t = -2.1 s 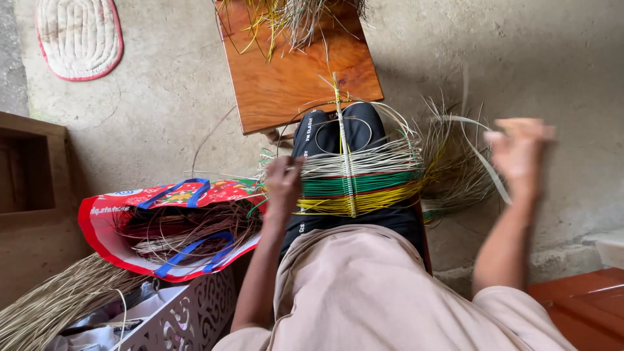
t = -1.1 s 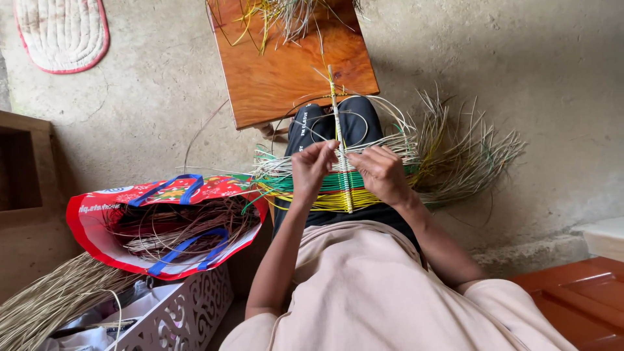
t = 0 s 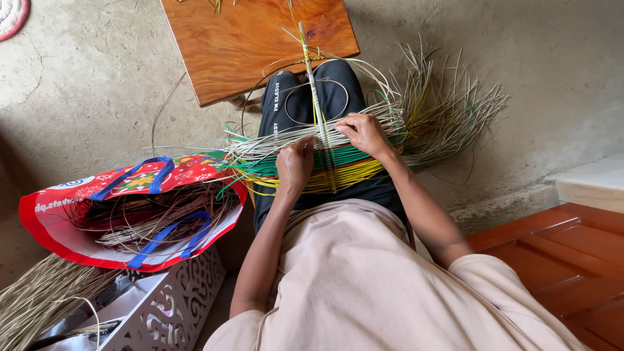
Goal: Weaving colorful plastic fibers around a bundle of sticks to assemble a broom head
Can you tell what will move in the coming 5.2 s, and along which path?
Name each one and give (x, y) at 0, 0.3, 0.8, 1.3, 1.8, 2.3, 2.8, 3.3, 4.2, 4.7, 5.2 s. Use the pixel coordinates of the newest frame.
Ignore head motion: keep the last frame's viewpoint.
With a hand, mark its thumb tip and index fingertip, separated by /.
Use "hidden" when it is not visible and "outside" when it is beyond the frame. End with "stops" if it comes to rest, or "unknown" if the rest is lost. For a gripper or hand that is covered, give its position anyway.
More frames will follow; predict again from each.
left hand: (311, 142)/(312, 139) (312, 140)/(313, 139) (311, 140)/(311, 134) (311, 139)/(310, 131) (315, 139)/(316, 136) (323, 136)/(325, 141) (322, 136)/(326, 143) (323, 137)/(327, 142) (321, 136)/(320, 139) stops
right hand: (337, 129)/(333, 128) (337, 127)/(331, 126) (334, 130)/(334, 133) (334, 130)/(334, 133) (334, 131)/(334, 134) (340, 127)/(338, 130) (347, 135)/(345, 139) (342, 136)/(340, 138) (333, 134)/(332, 138) stops

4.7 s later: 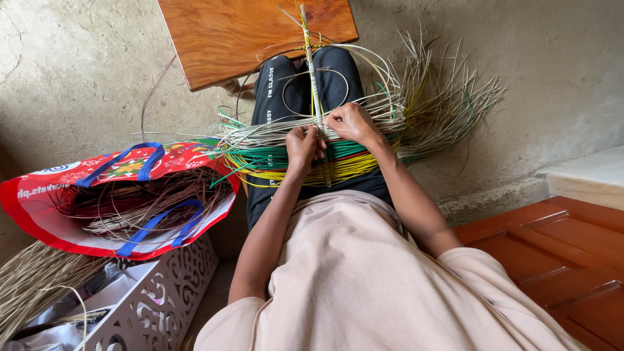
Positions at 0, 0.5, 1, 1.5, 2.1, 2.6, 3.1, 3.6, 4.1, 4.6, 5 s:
long white fiber strand: hidden hidden hidden hidden (314, 118) (182, 123) (315, 109) (329, 124) (487, 98) (334, 165) (329, 191)
left hand: (313, 127)/(314, 129) (315, 125)/(315, 128) (313, 126)/(314, 128) (307, 132)/(311, 127) (306, 124)/(309, 126) (52, 159)/(36, 153) (297, 100)/(304, 107) (325, 100)/(346, 102) (310, 119)/(311, 139) (326, 93)/(344, 84) (256, 61)/(285, 67)
right hand: (330, 124)/(329, 127) (328, 125)/(326, 126) (328, 126)/(325, 125) (323, 123)/(323, 124) (321, 123)/(324, 124) (316, 119)/(323, 125) (333, 125)/(327, 119) (338, 134)/(334, 136) outside (328, 130)/(336, 152) (366, 143)/(370, 153)

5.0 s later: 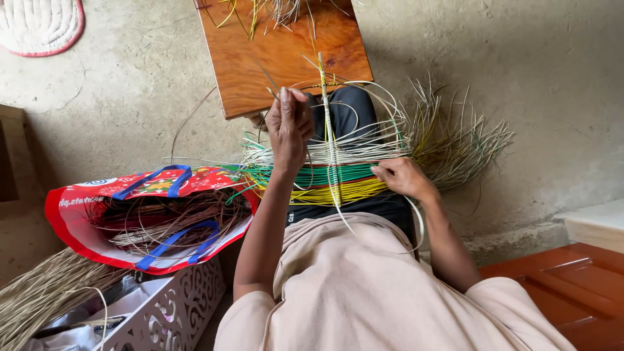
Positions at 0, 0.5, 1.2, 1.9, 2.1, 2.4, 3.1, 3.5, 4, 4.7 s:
long white fiber strand: (341, 210) (372, 200) (342, 148) (338, 107) (321, 96) (337, 103) (383, 107) (391, 116) (361, 59) (318, 90)
left hand: (283, 91)/(307, 97) (260, 84)/(287, 92) (333, 78)/(357, 103) (340, 101)/(348, 123) (322, 93)/(338, 116) (331, 139)/(332, 117) (338, 156)/(342, 131) (347, 153)/(347, 138) (339, 145)/(340, 137) (335, 140)/(338, 140)
right hand: (377, 168)/(381, 179) (414, 165)/(418, 178) (347, 152)/(340, 164) (344, 132)/(335, 122) (331, 145)/(330, 155) (336, 108)/(330, 126) (404, 80)/(383, 103) (433, 59)/(390, 91) (383, 50)/(392, 60) (373, 136)/(372, 131)

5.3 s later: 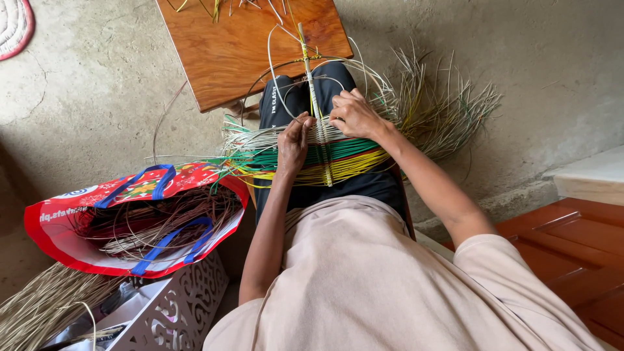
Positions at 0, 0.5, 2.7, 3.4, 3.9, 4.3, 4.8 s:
long white fiber strand: (273, 73) (279, 74) (339, 71) (337, 71) (336, 101) (421, 102) hidden
left hand: (309, 121)/(316, 121) (309, 122)/(316, 119) (331, 142)/(339, 150) (321, 139)/(312, 113) (320, 129)/(318, 126) (189, 132)/(195, 131) (299, 139)/(294, 121)
right hand: (331, 122)/(335, 121) (333, 126)/(335, 125) outside/(405, 7) (322, 115)/(325, 124) (329, 111)/(330, 117) (473, 81)/(464, 87) (362, 112)/(359, 100)

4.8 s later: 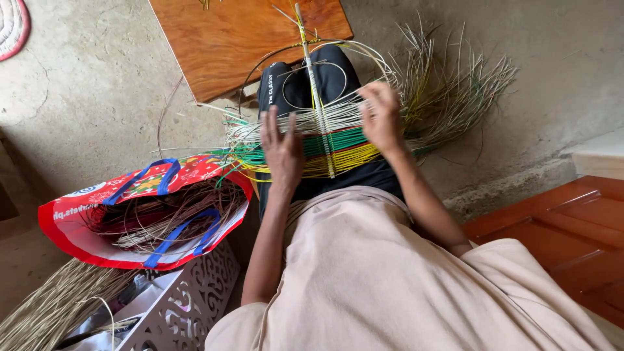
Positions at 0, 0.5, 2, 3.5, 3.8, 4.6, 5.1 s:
woven broom head with white, green and yellow fibers on a stick spine: (324, 132) (325, 132) (321, 115) (310, 105) (295, 98) (278, 103) (276, 103)
left hand: (299, 132)/(292, 114) (324, 137)/(315, 113) (327, 163)/(327, 161) (318, 149)/(317, 147) (313, 135)/(313, 134) (291, 140)/(293, 142) (289, 140)/(291, 140)
right hand: (363, 102)/(360, 89) (330, 126)/(325, 110) (334, 159)/(332, 157) (323, 145)/(319, 145) (315, 131)/(312, 132) (297, 141)/(296, 141) (294, 142)/(287, 133)

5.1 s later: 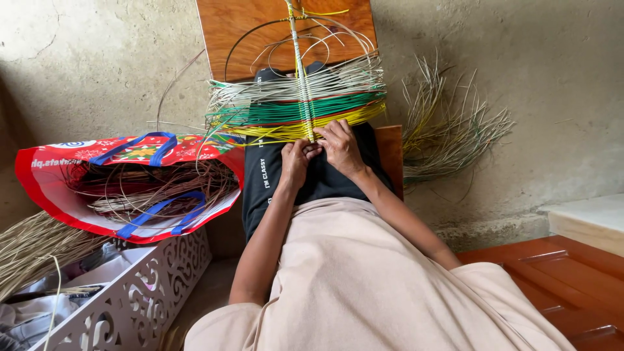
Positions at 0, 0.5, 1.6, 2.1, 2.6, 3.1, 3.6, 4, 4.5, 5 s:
woven broom head with white, green and yellow fibers on a stick spine: (305, 98) (305, 100) (305, 101) (307, 102) (307, 102) (306, 102) (309, 102) (313, 101) (314, 102) (316, 117)
left hand: (306, 138)/(307, 139) (303, 134)/(304, 139) (303, 132)/(306, 138) (305, 129)/(308, 136) (307, 128)/(308, 134) (307, 123)/(307, 130) (312, 123)/(311, 123) (316, 129)/(314, 126) (313, 132)/(317, 125) (325, 148)/(319, 143)
right hand: (316, 140)/(313, 130) (316, 140)/(312, 137) (317, 144)/(312, 135) (318, 146)/(312, 133) (320, 149)/(311, 129) (322, 148)/(313, 128) (323, 150)/(314, 120) (324, 152)/(318, 116) (323, 153)/(318, 109) (329, 138)/(320, 114)

